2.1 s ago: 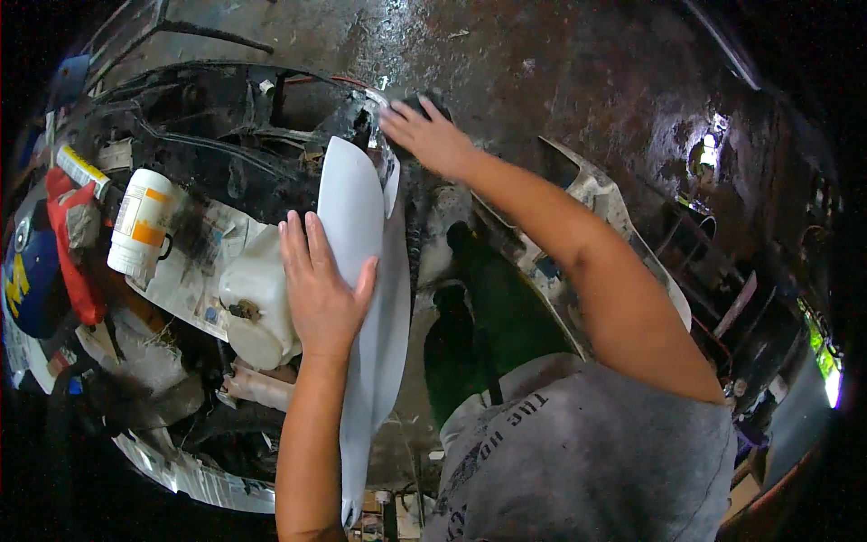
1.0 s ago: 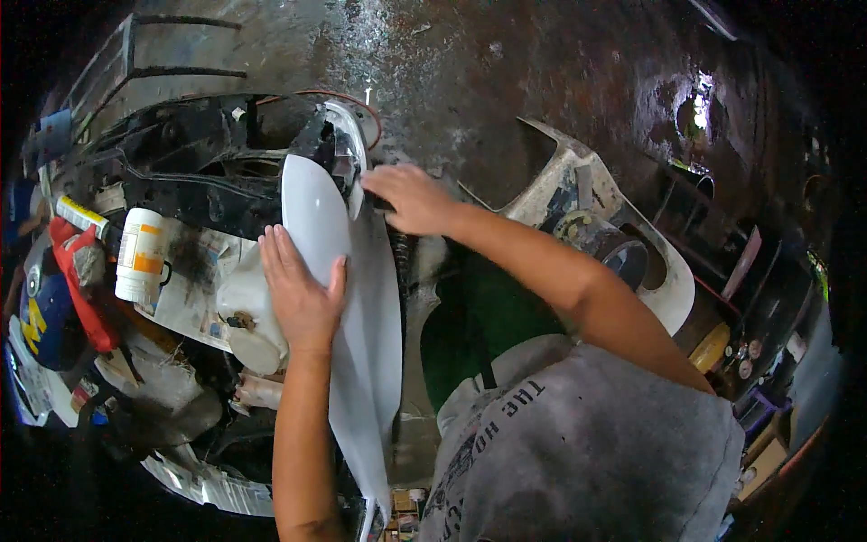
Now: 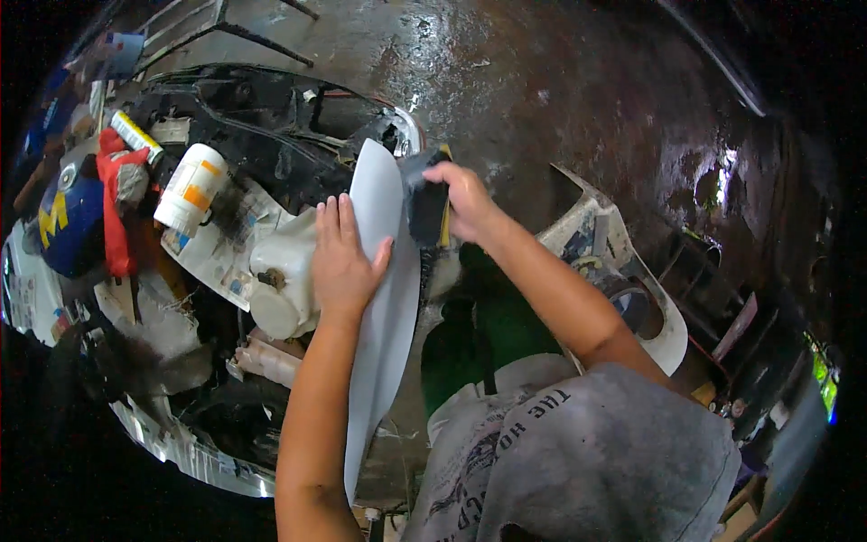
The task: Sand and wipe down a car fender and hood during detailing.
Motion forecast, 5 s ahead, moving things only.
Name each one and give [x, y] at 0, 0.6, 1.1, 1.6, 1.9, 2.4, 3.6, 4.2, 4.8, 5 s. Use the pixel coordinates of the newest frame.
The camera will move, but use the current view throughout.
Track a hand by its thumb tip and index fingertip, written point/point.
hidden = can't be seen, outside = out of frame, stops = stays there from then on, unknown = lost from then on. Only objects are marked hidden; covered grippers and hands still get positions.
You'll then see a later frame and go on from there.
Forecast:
dark sandpaper with yellow backing: [428, 199] [423, 135] [366, 273] [348, 338] [342, 409] [343, 406] [344, 459] [341, 476] stops
left hand: [383, 240]/[341, 196] [387, 240]/[347, 197] [360, 306]/[330, 293] [346, 396]/[329, 390] [344, 424]/[331, 417] [348, 440]/[328, 441] [342, 486]/[331, 486] [303, 512]/[294, 519] stops
right hand: [425, 173]/[410, 180] [425, 131]/[416, 130] [383, 278]/[342, 256] [362, 350]/[335, 334] [353, 417]/[334, 405] [356, 416]/[331, 404] [353, 464]/[333, 456] [354, 482]/[334, 477] stops

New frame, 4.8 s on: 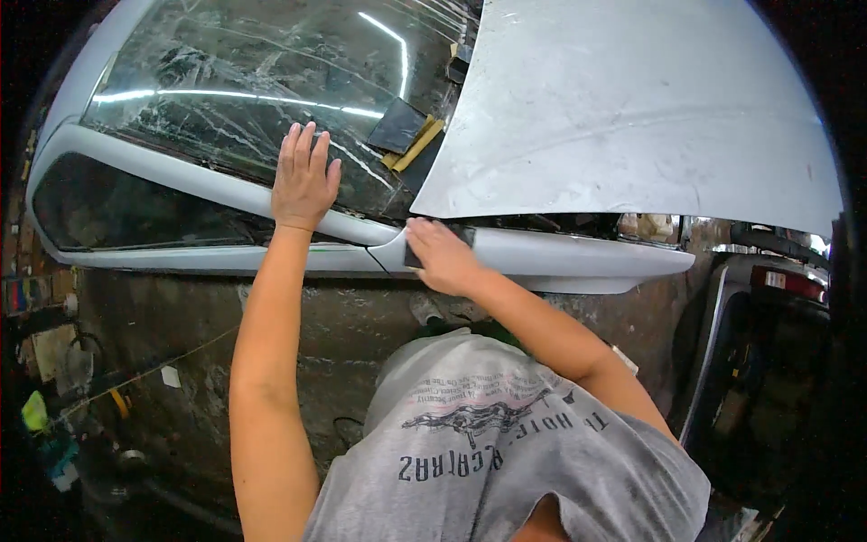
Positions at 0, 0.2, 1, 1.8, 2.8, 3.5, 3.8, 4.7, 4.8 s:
dark sandpaper with yellow backing: [436, 247] [468, 248] [587, 299] hidden hidden hidden [541, 443] hidden hidden
left hand: [335, 160]/[326, 132] [337, 158]/[329, 131] [447, 272]/[451, 244] [516, 261]/[516, 233] [608, 262]/[612, 240] [555, 255]/[560, 233] [524, 252]/[529, 227] [436, 249]/[442, 216] [427, 250]/[431, 216]
right hand: [427, 267]/[417, 230] [444, 266]/[437, 233] [582, 316]/[591, 292] [537, 425]/[539, 425] [541, 443]/[542, 442] [545, 444]/[543, 445] [538, 442]/[539, 441] [516, 437]/[516, 435] [514, 436]/[515, 433]

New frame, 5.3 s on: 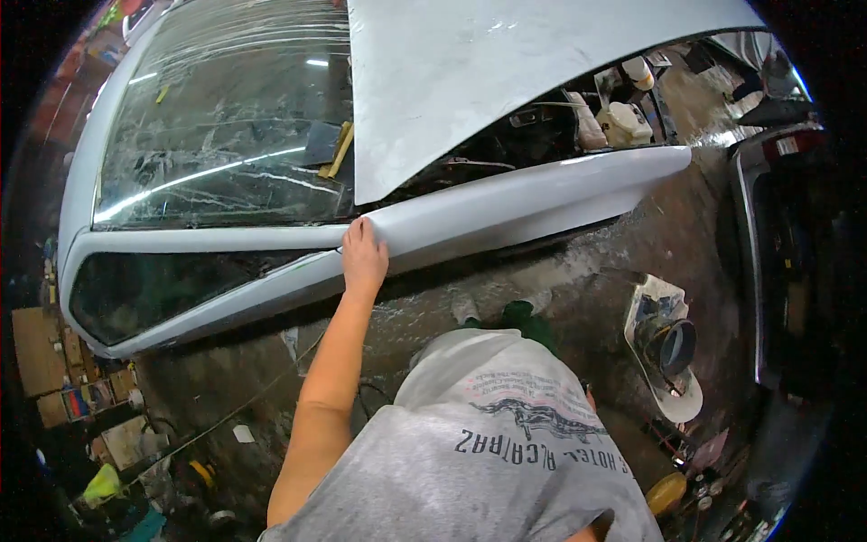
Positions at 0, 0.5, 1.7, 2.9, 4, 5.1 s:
dark sandpaper with yellow backing: hidden [604, 369] [578, 354] [464, 389] [399, 259] [396, 269]
left hand: [383, 244]/[366, 218] [371, 265]/[351, 243] [575, 364]/[575, 350] [350, 418]/[351, 417] [73, 347]/[87, 344] [138, 213]/[129, 210]
right hand: [575, 394]/[579, 393] [598, 375]/[604, 369] [600, 356]/[602, 349] [459, 374]/[466, 368] [394, 215]/[407, 220] [391, 227]/[408, 231]

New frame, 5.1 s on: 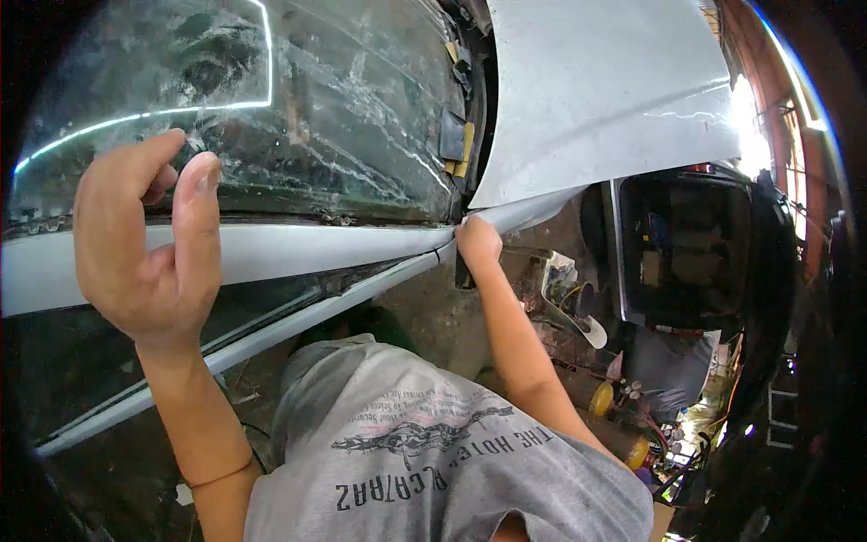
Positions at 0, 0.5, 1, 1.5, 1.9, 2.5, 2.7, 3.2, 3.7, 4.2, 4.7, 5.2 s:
dark sandpaper with yellow backing: [463, 266] [450, 299] [459, 317] [478, 262] hidden hidden hidden [429, 237] [433, 237] [436, 237] [459, 220] [527, 251]
left hand: [203, 159]/[182, 138] [392, 279]/[392, 259] [432, 302]/[429, 303] [451, 266]/[446, 268] [389, 314]/[385, 313] [404, 372]/[403, 375] [403, 365]/[402, 368] [396, 363]/[395, 366] [400, 366]/[397, 369] [398, 364]/[394, 367] [413, 324]/[402, 321] [459, 247]/[441, 220]
right hand: [461, 227]/[469, 230] [449, 265]/[450, 264] [440, 300]/[437, 297] [463, 263]/[458, 255] [449, 236]/[445, 233] [439, 234]/[437, 230] [442, 235]/[440, 230] [438, 234]/[435, 230] [443, 236]/[438, 231] [446, 235]/[440, 232] [467, 218]/[466, 216] [515, 246]/[515, 238]

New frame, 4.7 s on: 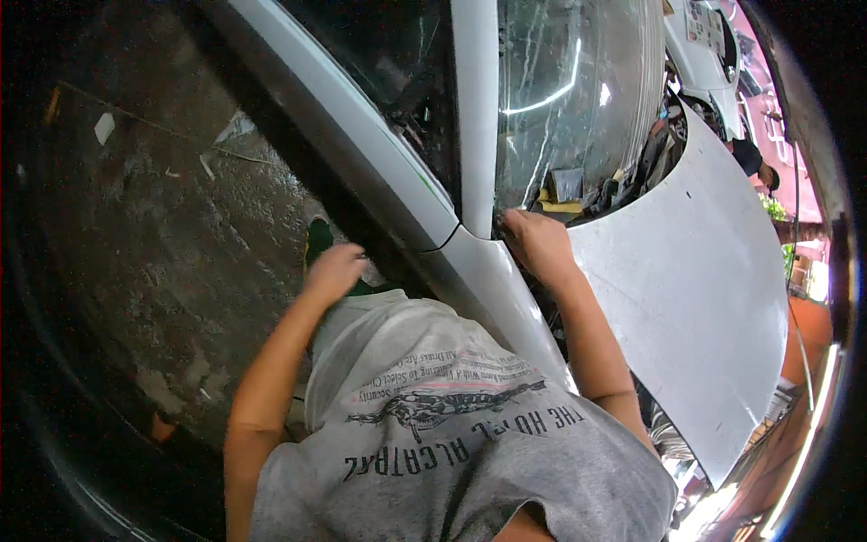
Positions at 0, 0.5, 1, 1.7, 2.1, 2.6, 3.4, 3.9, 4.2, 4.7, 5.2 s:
dark sandpaper with yellow backing: [504, 226] [499, 346] [498, 361] [503, 343] [488, 320] [449, 249] [450, 238] [448, 236] [458, 250] [458, 248] [454, 244]
left hand: [360, 265]/[357, 256] [466, 268]/[482, 237] [422, 249]/[457, 232] [423, 250]/[453, 233] [412, 241]/[446, 223] [407, 225]/[441, 223] [416, 221]/[443, 218] stops
right hand: [511, 232]/[512, 230] [497, 328]/[503, 325] [499, 336]/[506, 334] [504, 322]/[510, 320] [497, 292]/[491, 289] [451, 240]/[449, 249] [450, 232]/[446, 241] stops

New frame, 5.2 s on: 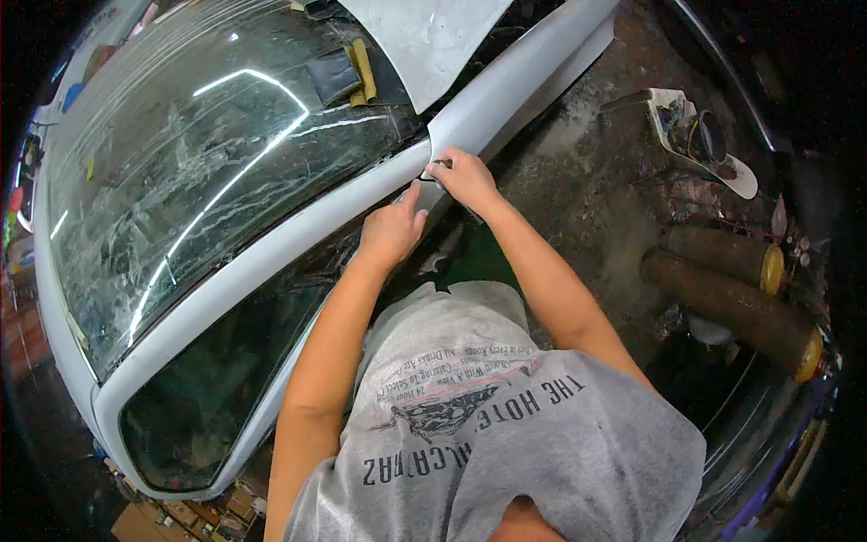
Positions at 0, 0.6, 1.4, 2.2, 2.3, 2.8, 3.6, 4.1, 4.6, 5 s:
dark sandpaper with yellow backing: [442, 167] [440, 173] [452, 187] [453, 135] [448, 118] [463, 141] [544, 239] [517, 227] [518, 218] [519, 211]
left hand: [423, 214]/[414, 182] [424, 216]/[414, 184] [434, 209]/[417, 184] [436, 207]/[423, 186] [436, 205]/[423, 185] [451, 211]/[437, 174] [457, 207]/[433, 163] [445, 216]/[427, 175] [435, 218]/[419, 183] [434, 217]/[419, 182]
right hand: [428, 170]/[436, 171] [429, 175]/[439, 172] [438, 158]/[449, 158] [439, 133]/[458, 134] [438, 125]/[456, 124] [451, 146]/[467, 135] [527, 209]/[538, 209] [496, 198]/[501, 188] [458, 201]/[439, 166] [460, 203]/[435, 175]

